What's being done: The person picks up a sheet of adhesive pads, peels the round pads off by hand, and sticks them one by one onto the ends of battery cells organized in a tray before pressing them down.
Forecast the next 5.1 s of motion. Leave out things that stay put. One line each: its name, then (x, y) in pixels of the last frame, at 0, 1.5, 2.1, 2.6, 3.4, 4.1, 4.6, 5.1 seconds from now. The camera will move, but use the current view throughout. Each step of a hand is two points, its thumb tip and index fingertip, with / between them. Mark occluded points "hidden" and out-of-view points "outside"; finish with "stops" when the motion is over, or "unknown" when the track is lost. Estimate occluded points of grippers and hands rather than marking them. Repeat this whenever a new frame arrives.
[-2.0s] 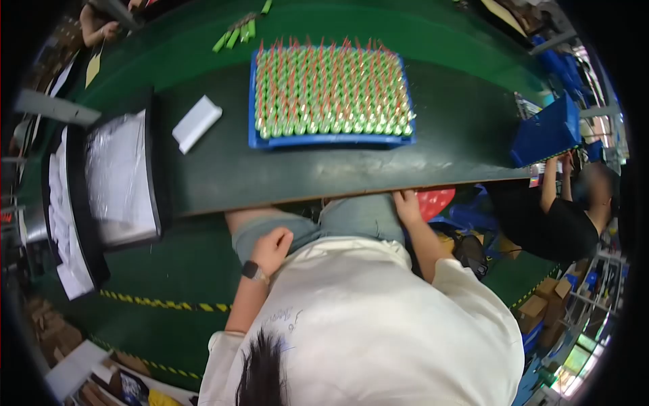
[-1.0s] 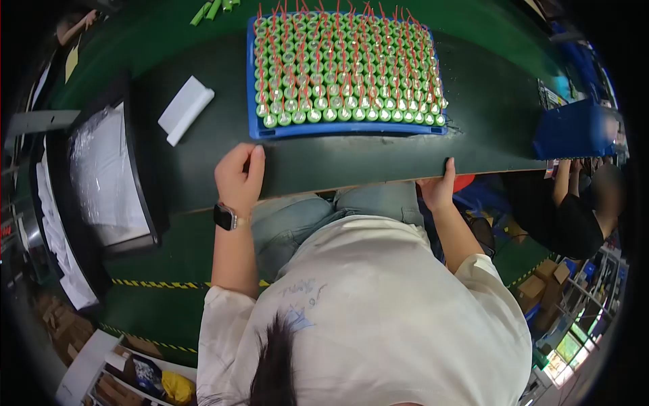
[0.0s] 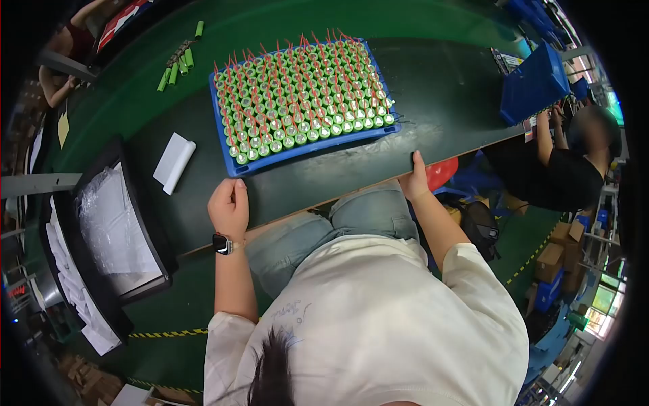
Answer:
left hand: (240, 180)/(239, 188) (259, 186)/(237, 161) (215, 182)/(196, 152) unknown
right hand: (416, 150)/(400, 145) (283, 138)/(278, 133) (356, 192)/(350, 184) (372, 184)/(367, 180) (399, 165)/(414, 152) (410, 153)/(422, 146) (401, 191)/(411, 169) (394, 190)/(394, 180)

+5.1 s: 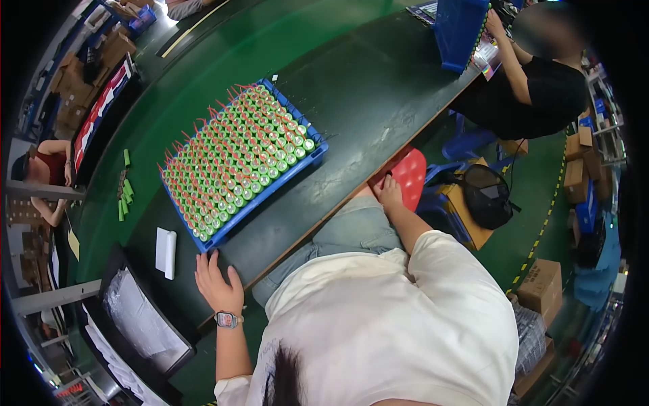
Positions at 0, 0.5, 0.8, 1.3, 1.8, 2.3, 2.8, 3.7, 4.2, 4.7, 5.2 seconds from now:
white sheet of black adhesive pads: (165, 253) (165, 253) (165, 253) (164, 248) (169, 215) (172, 215) (165, 220) (249, 242) (250, 233) (250, 236) (251, 238)
left hand: (229, 268)/(214, 252) (226, 271)/(208, 255) (226, 270)/(207, 254) (170, 262)/(155, 254) (173, 220)/(169, 210) (180, 213)/(176, 201) (152, 230)/(151, 217) (216, 243)/(226, 233) (223, 243)/(221, 226) (224, 243)/(217, 225) (226, 244)/(220, 229)
right hand: (381, 195)/(378, 185) (389, 184)/(392, 176) (393, 193)/(390, 184) (346, 219)/(343, 221) (307, 134)/(301, 101) (305, 135)/(306, 101) (325, 137)/(329, 103) (241, 240)/(232, 226) (252, 234)/(236, 210) (248, 236)/(235, 220) (248, 238)/(234, 225)

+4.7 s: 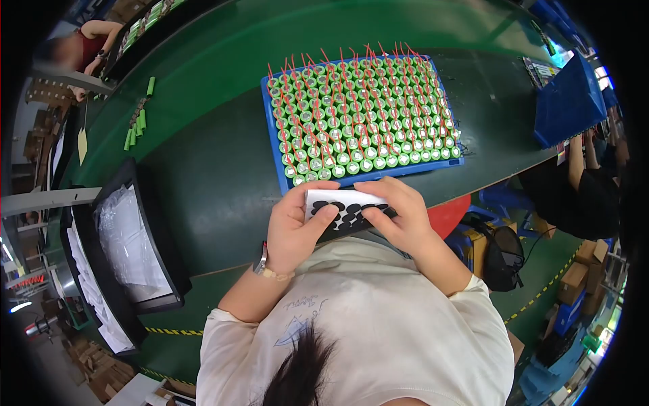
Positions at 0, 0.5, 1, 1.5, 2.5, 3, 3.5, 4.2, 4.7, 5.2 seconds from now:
white sheet of black adhesive pads: (347, 209) (349, 214) (339, 211) (352, 225) (284, 199) (227, 144) (230, 140) (236, 142) (254, 178) (275, 192)
round black adhesive pad: hidden hidden hidden hidden hidden (292, 182) (294, 181) (311, 175) stops
round black adhesive pad: hidden hidden hidden hidden hidden (287, 123) (287, 134) (309, 177) (309, 178) hidden
left hand: (335, 211)/(333, 185) (338, 214)/(336, 192) (334, 211)/(333, 198) (345, 234)/(340, 205) (283, 189)/(283, 195) (205, 139)/(215, 130) (209, 135)/(220, 126) (215, 137)/(225, 129) (237, 165)/(248, 159) (278, 190)/(275, 188)
right hand: (365, 214)/(361, 189) (372, 219)/(362, 196) (361, 217)/(352, 199) (367, 228)/(366, 211) (314, 207)/(312, 199) (304, 181)/(293, 126) (306, 179)/(291, 134) (319, 178)/(316, 170) (318, 174)/(315, 161) (283, 190)/(274, 171)

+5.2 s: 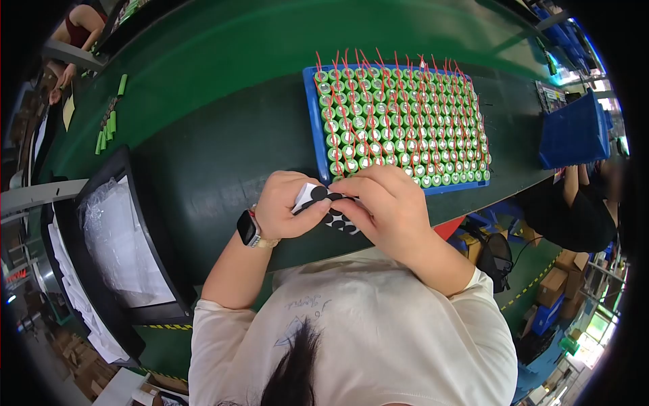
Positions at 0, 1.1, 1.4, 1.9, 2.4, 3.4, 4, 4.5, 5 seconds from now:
white sheet of black adhesive pads: (327, 207) (343, 210) stops
round black adhesive pad: (337, 196) (386, 147) (383, 149) (371, 158) (377, 158) (389, 187) stops
right hand: (338, 207)/(337, 187) (390, 191)/(392, 145) (386, 189)/(388, 149) (385, 184)/(379, 155) (385, 189)/(385, 157) (400, 191)/(400, 183) (399, 190)/(398, 179) stops

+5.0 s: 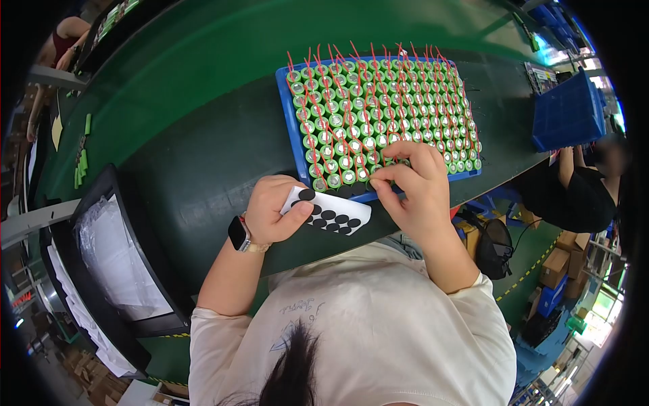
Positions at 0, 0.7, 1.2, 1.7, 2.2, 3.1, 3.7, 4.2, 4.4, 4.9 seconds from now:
white sheet of black adhesive pads: (330, 212) (323, 223) (329, 214) (325, 209) (313, 206) (403, 228) (390, 224) (392, 242) (376, 232) (368, 234)
round black adhesive pad: hidden (311, 211) (389, 183) stops
left hand: (313, 206)/(308, 203) (315, 217)/(311, 217) (298, 197)/(287, 210) (289, 184)/(292, 199) (267, 186)/(282, 186) (401, 228)/(399, 192) (394, 229)/(396, 220) (417, 252)/(418, 221) (385, 225)/(378, 226) (382, 226)/(371, 237)
right hand: (382, 183)/(383, 177) (324, 217)/(324, 206) (399, 187)/(400, 182) (397, 181)/(398, 175) (396, 181)/(395, 177) (413, 237)/(414, 219) (402, 250)/(412, 211) (398, 260)/(400, 235) (401, 246)/(406, 227) (394, 241)/(403, 223)

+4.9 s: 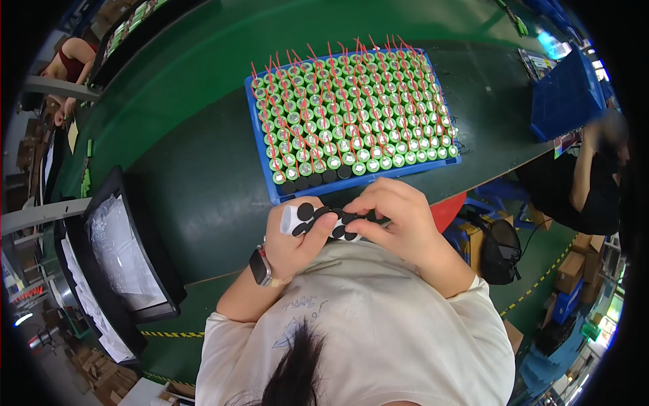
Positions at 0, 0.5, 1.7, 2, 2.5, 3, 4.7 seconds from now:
white sheet of black adhesive pads: (319, 221) (311, 248) (323, 242) (324, 240) (330, 221) (337, 225) (341, 230)
round black adhesive pad: (350, 217) (360, 170) stops
round black adhesive pad: hidden (364, 123) (374, 165) stops
round black adhesive pad: hidden hidden hidden hidden hidden (350, 225) (404, 159)
left hand: (333, 214)/(325, 226) (321, 252)/(313, 242) (337, 248)/(327, 238) (338, 247)/(327, 237) (350, 223)/(338, 218) (344, 227)/(336, 220) (343, 232)/(334, 220)
right hand: (347, 229)/(354, 210) (370, 169)/(370, 125) (384, 167)/(384, 160) (380, 167)/(383, 160) (350, 217)/(351, 201) (353, 223)/(359, 215) (409, 165)/(412, 158)

